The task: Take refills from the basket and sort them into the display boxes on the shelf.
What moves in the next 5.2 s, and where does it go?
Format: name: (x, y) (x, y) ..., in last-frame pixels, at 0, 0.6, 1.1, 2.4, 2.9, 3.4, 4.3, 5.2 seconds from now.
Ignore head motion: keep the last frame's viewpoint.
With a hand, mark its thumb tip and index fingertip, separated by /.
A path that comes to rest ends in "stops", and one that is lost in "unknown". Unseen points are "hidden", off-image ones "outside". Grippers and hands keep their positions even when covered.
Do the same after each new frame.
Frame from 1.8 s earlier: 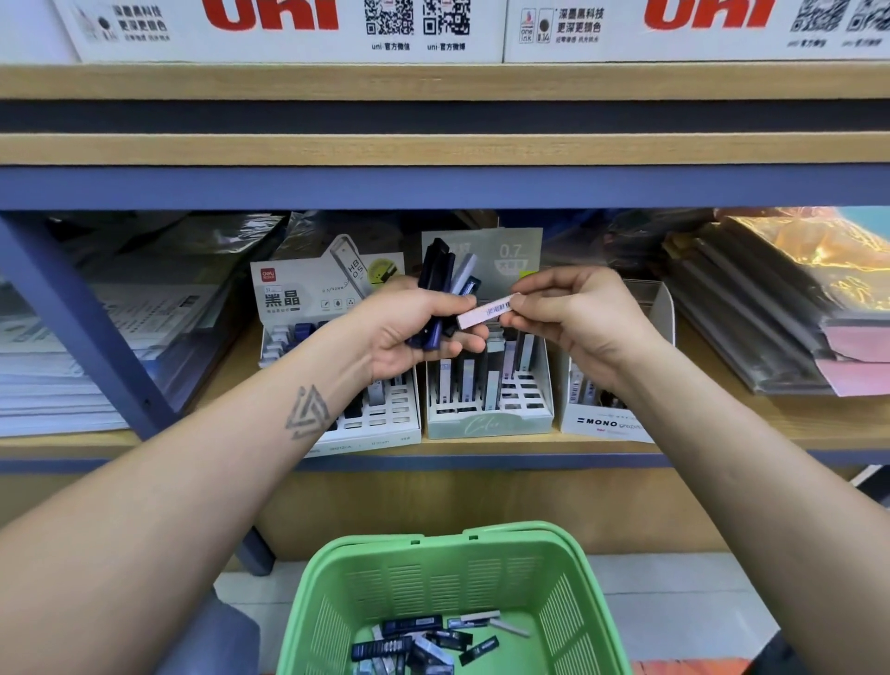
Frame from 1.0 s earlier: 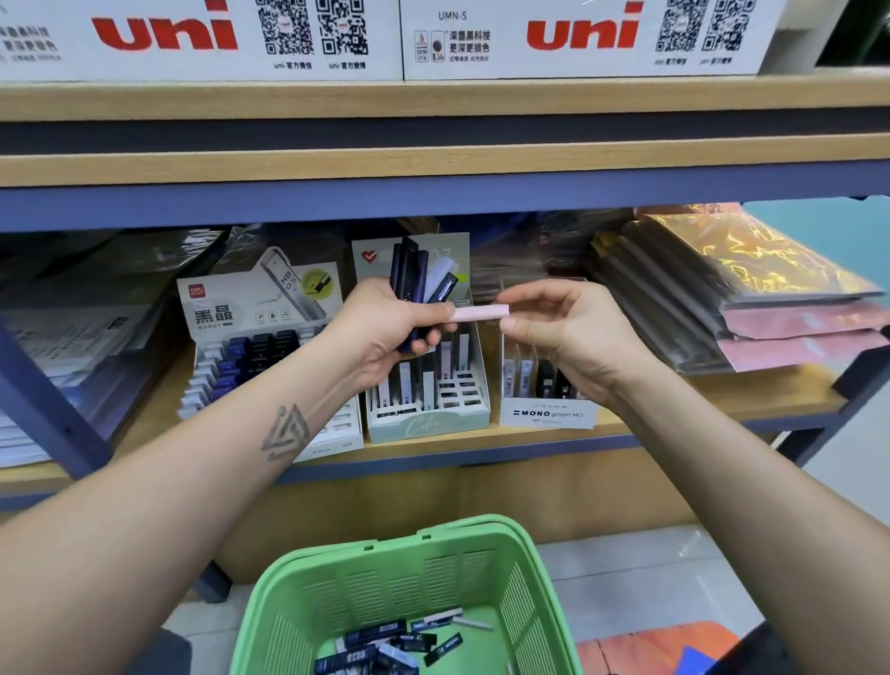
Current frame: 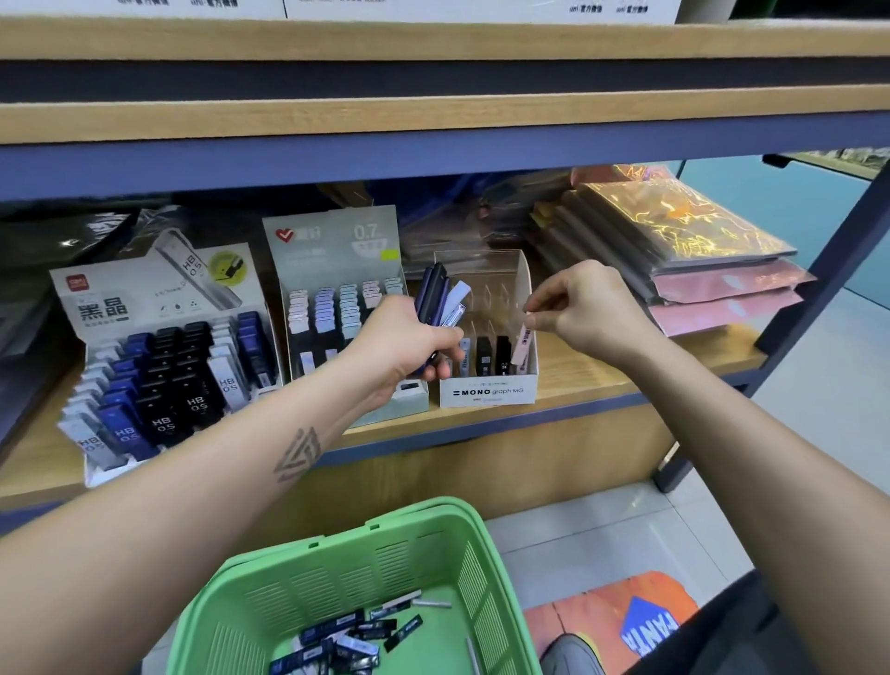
bunch of dark refill cases: (435, 302) (404, 287) (427, 296) (417, 313) (389, 297) (401, 287) (410, 308) (419, 320)
pink refill case: (523, 344) (461, 342) (523, 350) (522, 362) stops
small black refill case: (453, 316) (425, 302) (444, 315) (447, 324) (435, 318) (446, 317) (513, 353) (502, 359)
light blue refill case: (453, 301) (426, 288) (447, 298) (442, 309) (424, 296) (430, 291) (438, 312) (452, 326)
left hand: (451, 339)/(447, 341) (428, 325)/(422, 326) (445, 336)/(439, 335) (449, 349)/(452, 347) (427, 324)/(424, 324) (436, 316)/(431, 324) (439, 339)/(434, 347) (458, 355)/(453, 357)
right hand: (526, 318)/(524, 311) (477, 317)/(474, 312) (524, 328)/(519, 323) (467, 314)/(464, 300) (450, 297)/(443, 283) (448, 304)/(453, 300) (514, 341)/(502, 334) (486, 325)/(487, 321)

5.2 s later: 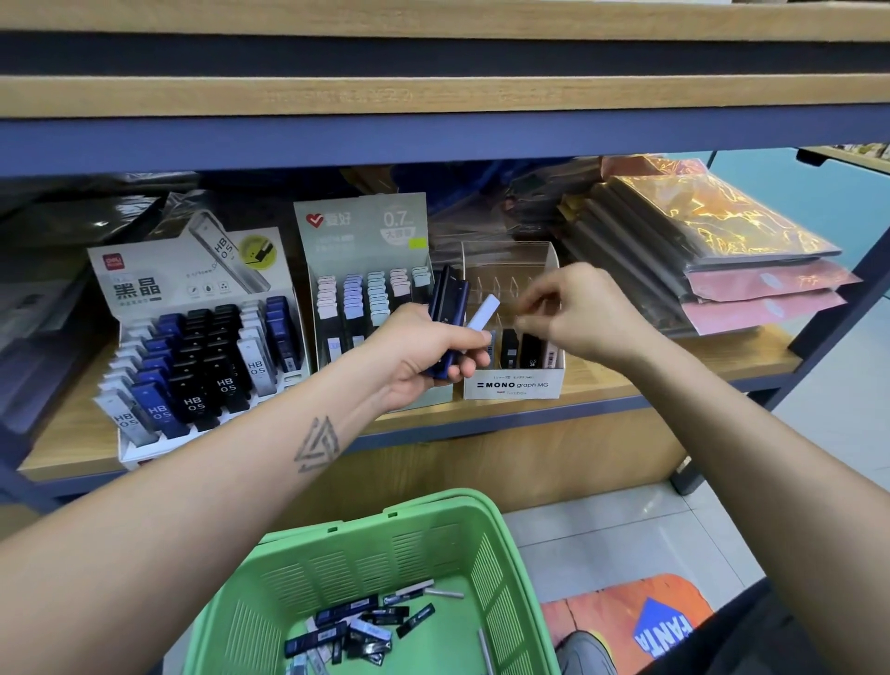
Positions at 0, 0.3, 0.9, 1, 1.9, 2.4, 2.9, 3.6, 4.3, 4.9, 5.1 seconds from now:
bunch of dark refill cases: (448, 309) (449, 305) (425, 272) (424, 272) (432, 279) stops
light blue refill case: (481, 316) (484, 318) (474, 314) (479, 314) (476, 324) (499, 337) (490, 349) stops
left hand: (487, 346)/(482, 348) (486, 338)/(483, 341) (453, 311)/(453, 308) (452, 311)/(451, 308) (462, 323)/(454, 315) (456, 322)/(452, 312) (455, 329)/(450, 318) stops
right hand: (515, 317)/(516, 313) (493, 298)/(492, 302) (498, 347)/(485, 318) (502, 349)/(486, 316) (480, 332)/(471, 300) (499, 320)/(493, 314) (498, 329)/(489, 326) (505, 331)/(488, 334) (504, 333)/(492, 339) stops

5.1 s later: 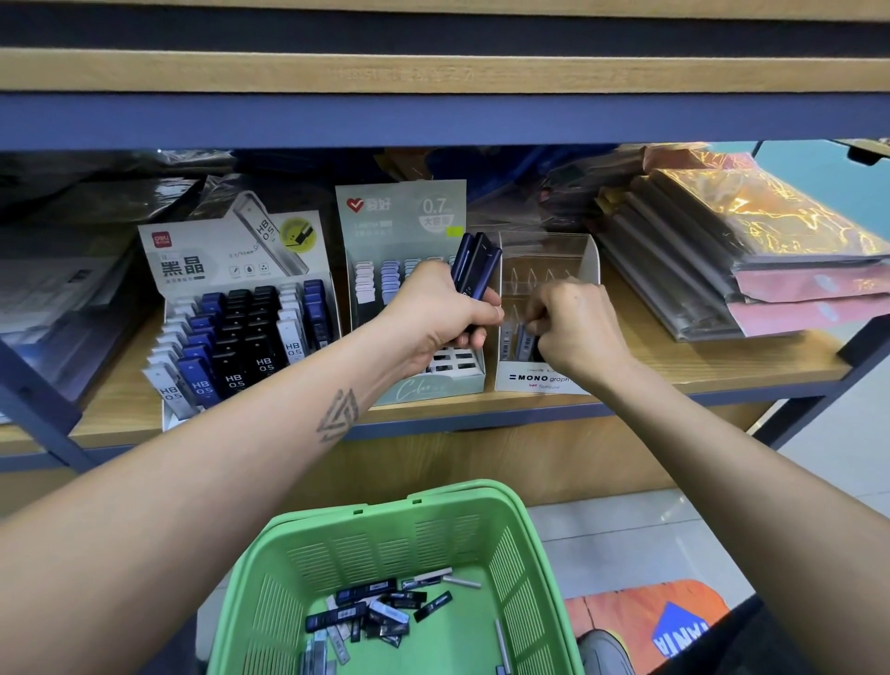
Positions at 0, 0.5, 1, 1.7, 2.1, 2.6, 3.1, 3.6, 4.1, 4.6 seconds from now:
bunch of dark refill cases: (474, 270) (476, 269) (479, 302) (391, 256) (300, 229) (218, 269) (231, 283) (231, 286) hidden hidden
light blue refill case: (526, 344) (523, 344) hidden hidden hidden (492, 338) stops
blue HB lead case: hidden hidden (490, 294) (439, 280) (258, 302) (217, 324) (221, 332) (227, 329) (187, 336) (187, 336)
black HB lead case: hidden hidden hidden (394, 259) (305, 229) (225, 277) (240, 288) (239, 289) (280, 304) (291, 318)
blue HB lead case: hidden hidden hidden hidden (287, 221) (204, 271) (218, 283) (216, 286) (203, 301) (207, 281)
left hand: (492, 322)/(487, 312) (491, 323)/(488, 311) (510, 329)/(512, 329) (435, 280)/(436, 287) (346, 264)/(330, 266) (243, 269)/(251, 282) (255, 273)/(266, 287) (253, 276)/(271, 288) (248, 302)/(267, 315) (265, 286)/(263, 291)
right hand: (547, 324)/(534, 328) (534, 326)/(527, 326) (505, 291)/(497, 280) (492, 280)/(487, 267) (335, 302)/(331, 258) (304, 296)/(295, 285) (311, 311)/(302, 293) (328, 296)/(311, 294) (306, 291)/(307, 278) (312, 327)/(310, 306)

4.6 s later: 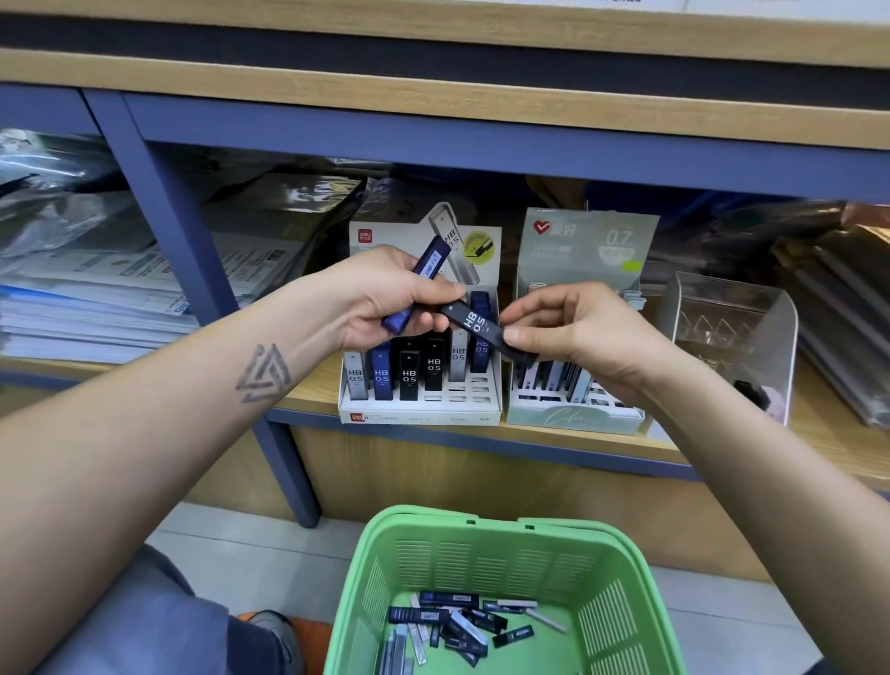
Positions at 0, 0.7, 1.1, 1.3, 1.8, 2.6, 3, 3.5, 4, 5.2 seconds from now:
black HB lead case: (484, 330) (445, 351) (433, 368) stops
blue HB lead case: (416, 284) (398, 284) (399, 292) (406, 296) (451, 311) (506, 361) (490, 334) (488, 337) (488, 352) (478, 341)
left hand: (466, 297)/(459, 300) (420, 267)/(418, 284) (410, 279)/(419, 295) (407, 286)/(423, 300) (457, 309)/(465, 319) (484, 344)/(494, 302) (466, 320)/(471, 283) (468, 314)/(479, 289) (442, 330)/(460, 316) (422, 625)/(426, 612)
right hand: (505, 343)/(503, 322) (451, 338)/(453, 320) (437, 355)/(436, 348) (439, 352)/(434, 347) (488, 301)/(485, 298) (499, 319)/(488, 302) (496, 352)/(490, 315) (495, 314)/(492, 301) (490, 338)/(484, 332) (529, 634)/(513, 625)

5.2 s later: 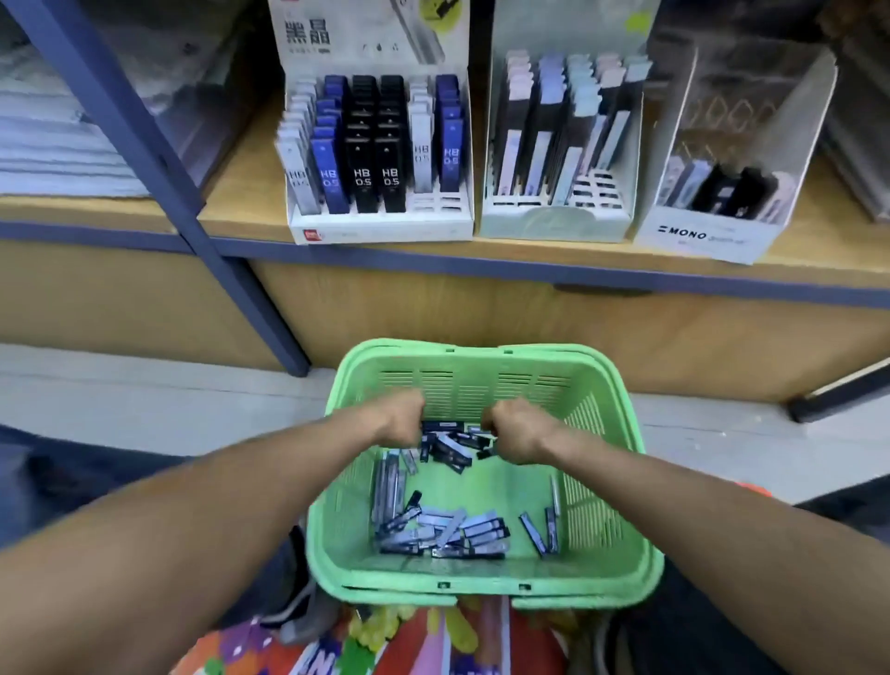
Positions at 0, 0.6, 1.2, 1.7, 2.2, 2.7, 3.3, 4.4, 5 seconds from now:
long mint-capped lead case: hidden hidden hidden hidden hidden hidden hidden (444, 517) (416, 519)
left hand: (407, 437)/(411, 429) (410, 471)/(403, 426) (426, 479)/(416, 438) (415, 486)/(409, 444) (432, 489)/(393, 462) (431, 477)/(415, 470) (452, 454)/(439, 465) (455, 458)/(438, 457) (467, 480)/(465, 465)
right hand: (507, 441)/(493, 436) (491, 462)/(477, 421) (469, 460)/(472, 438) (484, 447)/(492, 421) (475, 447)/(493, 434) (463, 455)/(487, 445) (460, 467)/(466, 471) (451, 491)/(446, 485) (463, 442)/(447, 413)

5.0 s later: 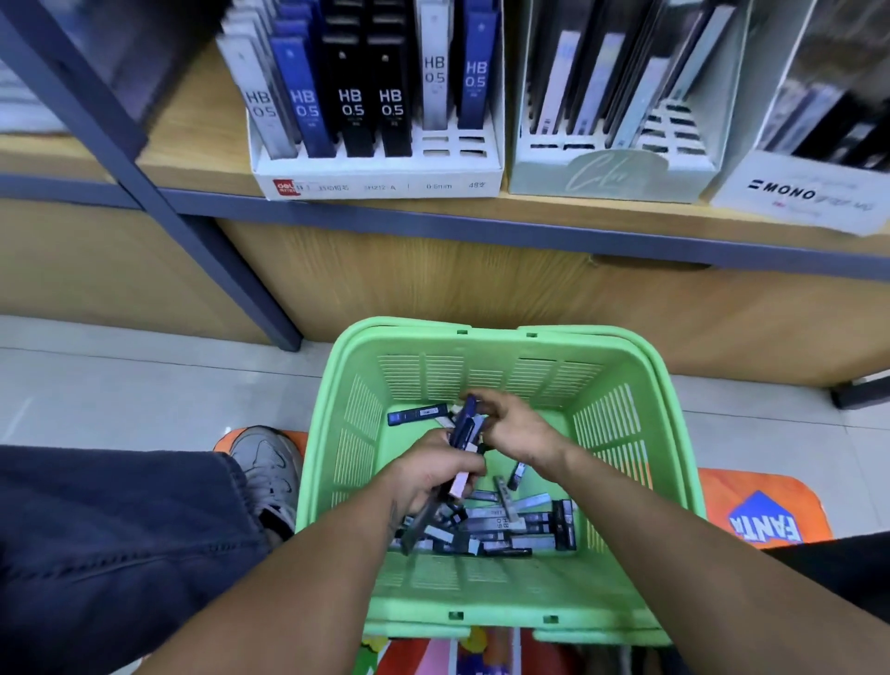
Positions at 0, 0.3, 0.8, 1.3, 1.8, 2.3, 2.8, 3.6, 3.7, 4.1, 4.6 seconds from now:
bunch of assorted refill cases: (459, 448) (462, 444) (456, 409) (460, 334) (559, 55) outside outside outside outside outside outside
long mint-capped lead case: (421, 520) (438, 518) (490, 491) (592, 380) (768, 159) outside outside outside stops
pale lavender refill case: hidden (481, 418) (460, 373) (496, 297) outside outside outside outside outside outside outside
left hand: (479, 477)/(477, 459) (488, 457)/(478, 442) (478, 410)/(468, 402) (511, 347)/(492, 336) (661, 76)/(624, 62) outside outside outside outside outside outside
right hand: (475, 434)/(457, 399) (493, 446)/(469, 392) (496, 512)/(484, 505) (574, 384)/(562, 394) (728, 92)/outside outside outside outside outside outside outside

